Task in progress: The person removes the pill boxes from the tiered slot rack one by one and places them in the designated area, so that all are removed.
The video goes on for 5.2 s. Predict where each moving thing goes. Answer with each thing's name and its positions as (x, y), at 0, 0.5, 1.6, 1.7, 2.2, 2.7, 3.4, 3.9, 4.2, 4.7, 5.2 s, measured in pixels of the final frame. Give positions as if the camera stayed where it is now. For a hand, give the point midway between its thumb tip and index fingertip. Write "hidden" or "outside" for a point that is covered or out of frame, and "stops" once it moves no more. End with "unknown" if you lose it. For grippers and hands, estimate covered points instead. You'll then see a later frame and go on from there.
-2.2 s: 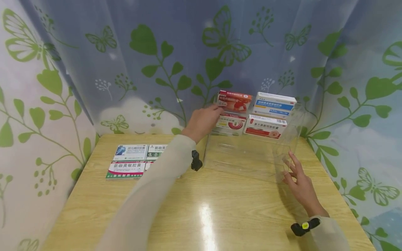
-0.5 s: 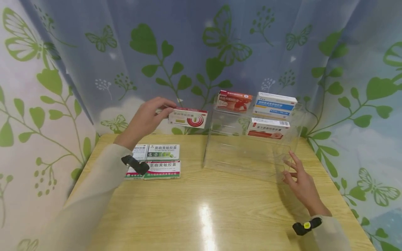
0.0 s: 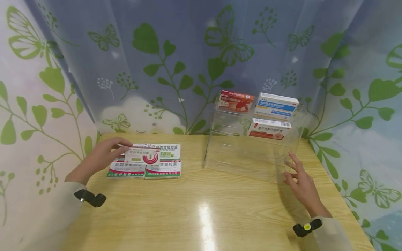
white pill box with red concentric arcs: (143, 155) (123, 184) (124, 186) stops
left hand: (135, 146) (117, 172) (117, 174) (118, 173) (136, 160) (172, 138) (212, 124) (236, 123) (249, 123) (256, 124) (249, 117)

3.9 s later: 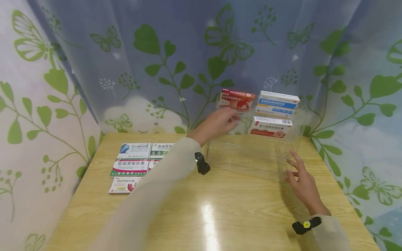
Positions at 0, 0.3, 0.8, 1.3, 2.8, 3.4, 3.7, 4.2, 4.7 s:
white pill box with red band and round emblem: (270, 127) (270, 127) (271, 128) (268, 122) (166, 180) (162, 183) stops
left hand: (237, 122) (249, 121) (257, 122) (249, 115) (157, 168) (154, 173) (154, 173) (154, 176) (151, 178)

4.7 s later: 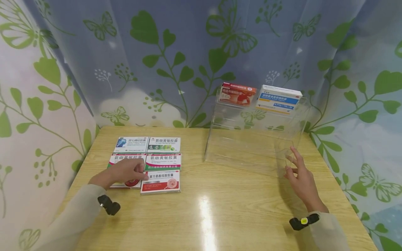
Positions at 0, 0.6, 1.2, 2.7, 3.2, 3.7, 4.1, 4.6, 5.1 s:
red-orange pill box with human figure: (237, 94) (237, 94) (237, 94) (237, 94) (238, 95) (243, 77) (224, 81) (178, 119) (139, 173)
left hand: (148, 173) (149, 169) (165, 136) (230, 93) (230, 89) (231, 77) (212, 81) (168, 116) (133, 163)

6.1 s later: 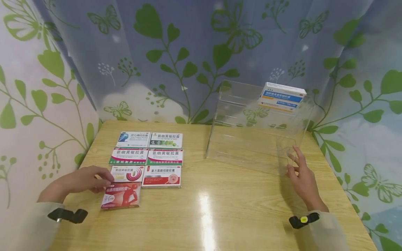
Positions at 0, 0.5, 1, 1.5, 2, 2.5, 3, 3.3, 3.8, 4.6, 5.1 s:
red-orange pill box with human figure: (121, 196) (122, 195) (122, 193) (123, 193) (131, 195) stops
left hand: (116, 179) (112, 191) (112, 189) (112, 186) (123, 159) (168, 130) (207, 115) (225, 106) (252, 95) (267, 94) (266, 91)

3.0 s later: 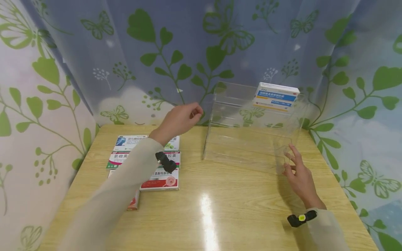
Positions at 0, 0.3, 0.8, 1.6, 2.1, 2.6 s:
white and blue pill box with yellow stripe: (276, 96) (276, 96) (276, 96) (278, 98) (277, 97) (254, 94)
left hand: (202, 116) (220, 107) (246, 95) (261, 94) (260, 91) (237, 87)

